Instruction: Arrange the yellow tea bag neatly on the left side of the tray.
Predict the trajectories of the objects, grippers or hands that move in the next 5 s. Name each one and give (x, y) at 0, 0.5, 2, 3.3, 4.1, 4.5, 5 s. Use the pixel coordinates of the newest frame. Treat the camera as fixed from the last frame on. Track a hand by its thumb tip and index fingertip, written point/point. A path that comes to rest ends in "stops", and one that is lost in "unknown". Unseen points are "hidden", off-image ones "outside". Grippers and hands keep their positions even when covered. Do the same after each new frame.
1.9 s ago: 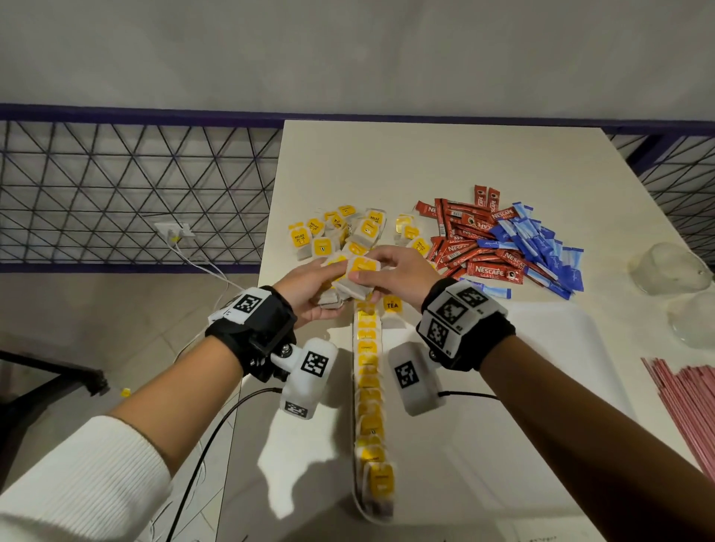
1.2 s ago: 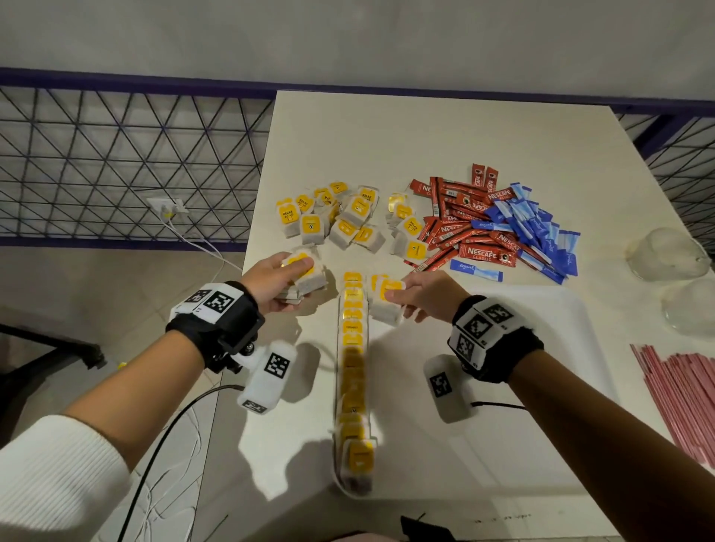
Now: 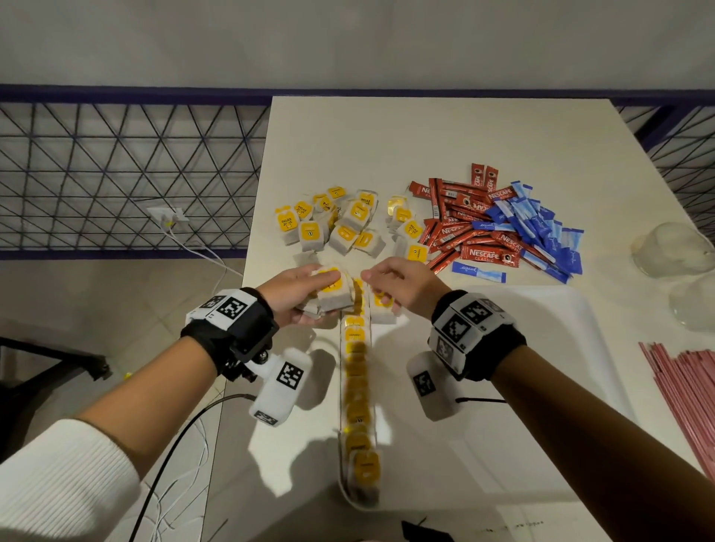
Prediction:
bunch of yellow tea bags: (331, 291) (347, 293) (312, 299) (338, 301) (352, 297) (351, 317) (324, 328)
yellow-tagged tea bag: hidden (376, 285) (384, 310) stops
yellow-tagged tea bag: hidden hidden hidden hidden (404, 288) (402, 314) (385, 331)
left hand: (341, 271)/(343, 273) (370, 287)/(372, 280) (327, 297)/(322, 285) (334, 299)/(343, 292) (356, 280)/(353, 286) (363, 281)/(362, 307) (339, 289)/(325, 314)
right hand: (358, 273)/(367, 282) (375, 286)/(386, 286) (385, 311)/(394, 322) (382, 284)/(380, 290) (409, 278)/(414, 288) (402, 303)/(412, 309) (384, 325)/(388, 326)

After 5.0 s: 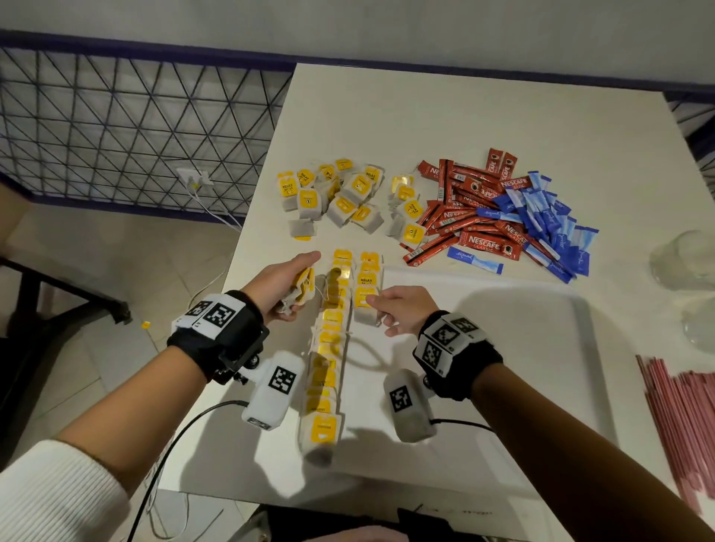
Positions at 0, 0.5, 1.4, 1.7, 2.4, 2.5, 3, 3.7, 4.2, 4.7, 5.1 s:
bunch of yellow tea bags: (299, 291) (288, 284) (315, 281) (319, 293) (325, 301) (326, 299) (338, 289) (323, 303) (310, 294) (314, 287) hidden
yellow-tagged tea bag: hidden hidden (326, 271) (345, 279) (351, 297) (355, 299) (367, 291) (362, 309) (356, 305) stops
left hand: (321, 256)/(302, 277) (312, 251)/(293, 273) (338, 252)/(329, 269) (348, 268)/(343, 280) (349, 289)/(347, 287) (359, 298)/(356, 294) (361, 282)/(357, 279) (340, 280)/(339, 286) (322, 279)/(327, 277) (322, 280)/(334, 268) (340, 292)/(354, 258)
right hand: (365, 298)/(370, 301) (361, 293)/(373, 298) (336, 273)/(344, 280) (360, 264)/(362, 269) (386, 276)/(388, 279) (390, 262)/(387, 266) (366, 304)/(362, 303) (373, 303)/(376, 307) (367, 299)/(373, 305) (370, 288)/(381, 294) (350, 269)/(352, 281)

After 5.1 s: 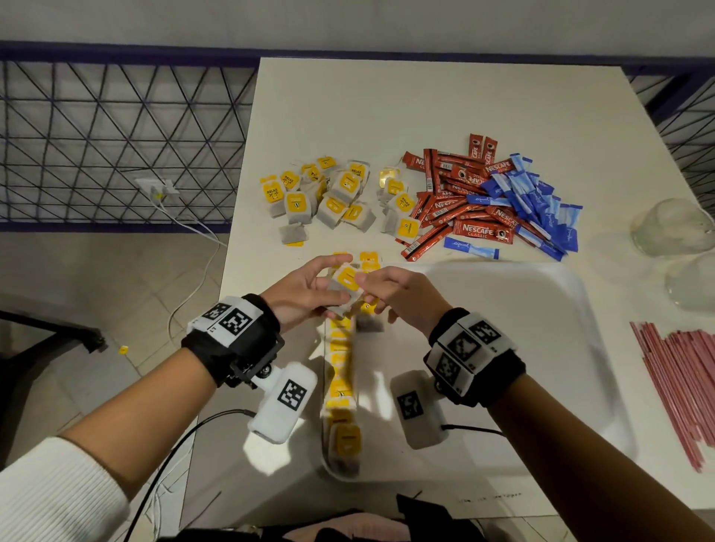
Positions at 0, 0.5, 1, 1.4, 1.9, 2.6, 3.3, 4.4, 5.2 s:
yellow-tagged tea bag: (347, 283) (381, 286) (372, 328) stops
yellow-tagged tea bag: (335, 302) (346, 310) (327, 306) (322, 307) (324, 303) (362, 305) (372, 339) (371, 329) (372, 337)
left hand: (348, 298)/(358, 261) (351, 290)/(359, 283) (322, 302)/(330, 273) (321, 302)/(326, 269) (324, 300)/(328, 262) (367, 313)/(368, 258) (363, 341)/(369, 318) (375, 324)/(364, 307) (298, 222)/(281, 188)
right hand: (356, 273)/(358, 285) (387, 275)/(389, 276) (374, 320)/(382, 326) (373, 306)/(381, 310) (376, 297)/(390, 292) (369, 297)/(370, 301) (371, 334)/(384, 336) (369, 317)/(383, 312) (399, 233)/(414, 214)

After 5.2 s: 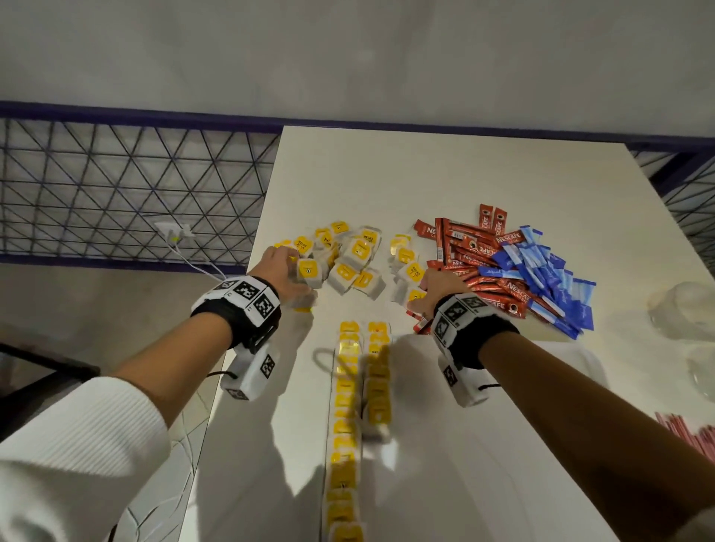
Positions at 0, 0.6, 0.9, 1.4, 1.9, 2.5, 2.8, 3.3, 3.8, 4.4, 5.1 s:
bunch of yellow tea bags: (306, 275) (307, 285) (303, 313) (298, 322) (290, 302) (293, 345) (307, 351) (311, 387) (306, 408) (319, 400) (339, 408)
small clump of yellow tea bags: (411, 296) (402, 287) (365, 288) (368, 287) (340, 295) (314, 346) hidden hidden hidden hidden hidden
yellow-tagged tea bag: hidden hidden hidden hidden hidden hidden (316, 366) (396, 445) (389, 477) (385, 466) (383, 467)
left hand: (308, 289)/(294, 253) (313, 284)/(303, 283) (307, 322)/(302, 310) (305, 330)/(293, 313) (304, 298)/(304, 286) (307, 329)/(313, 327) (319, 340)/(326, 335) (322, 390)/(325, 372) (319, 412)/(323, 392) (329, 405)/(333, 385) (351, 412)/(353, 387)
right hand: (409, 303)/(424, 282) (403, 284)/(399, 275) (361, 287)/(363, 269) (369, 287)/(378, 280) (343, 294)/(355, 282) (300, 344)/(322, 344) (331, 338)/(339, 340) (389, 405)/(393, 387) (376, 444)/(383, 426) (370, 436)/(385, 419) (383, 442)/(390, 439)

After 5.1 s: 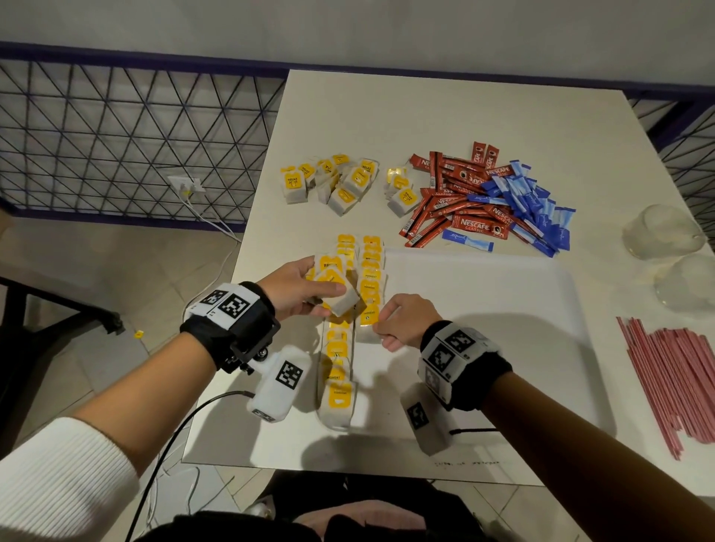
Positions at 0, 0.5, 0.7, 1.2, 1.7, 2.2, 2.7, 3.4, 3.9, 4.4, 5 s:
bunch of yellow tea bags: (334, 286) (340, 289) (341, 294) (337, 300) (341, 322) (307, 321) (313, 312) (343, 314) (343, 327) (314, 327) (311, 322)
yellow-tagged tea bag: hidden hidden (353, 296) (370, 294) (372, 327) (370, 342) (369, 332) stops
yellow-tagged tea bag: hidden hidden hidden hidden hidden hidden hidden (356, 292) (384, 289) (379, 345) (366, 356)
left hand: (344, 289)/(346, 270) (348, 291)/(349, 273) (364, 290)/(361, 282) (351, 258)/(358, 279) (362, 320)/(354, 323) (324, 305)/(320, 316) (330, 298)/(330, 308) (349, 294)/(351, 296) (362, 319)/(365, 308) (329, 320)/(337, 304) (326, 314)/(333, 301)
right hand: (372, 326)/(378, 321) (377, 295)/(381, 300) (348, 294)/(359, 288) (377, 287)/(382, 290) (373, 319)/(381, 318) (371, 335)/(377, 338) (372, 325)/(380, 328) (369, 285)/(374, 291) (379, 279)/(387, 278) (376, 323)/(386, 323) (367, 337)/(379, 338)

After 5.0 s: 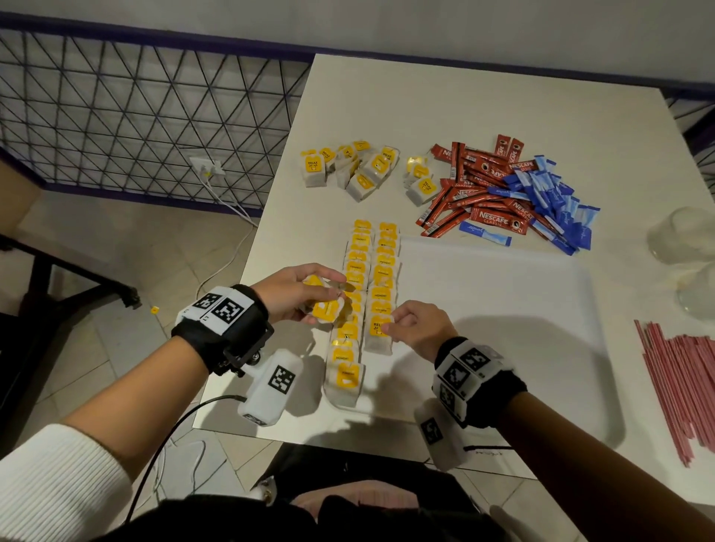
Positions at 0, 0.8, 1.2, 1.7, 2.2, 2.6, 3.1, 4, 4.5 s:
yellow-tagged tea bag: hidden hidden (360, 303) (386, 295) (398, 294) (393, 326) (376, 315) stops
yellow-tagged tea bag: hidden hidden (340, 281) (359, 292) (359, 326) (313, 351) (373, 332) (376, 347) (376, 335)
left hand: (339, 294)/(347, 282) (345, 293)/(353, 283) (350, 298)/(370, 269) (370, 263)/(378, 268) (363, 307)/(357, 306) (348, 312)/(348, 320) (372, 330)/(367, 333) (373, 343)/(368, 340) (376, 323)/(368, 321)
right hand: (378, 321)/(390, 323) (391, 310)/(390, 316) (376, 289)/(381, 290) (389, 294)/(398, 293) (406, 289)/(416, 288) (392, 312)/(391, 306) (375, 329)/(385, 328) (376, 341)/(381, 346) (383, 330)/(385, 328)

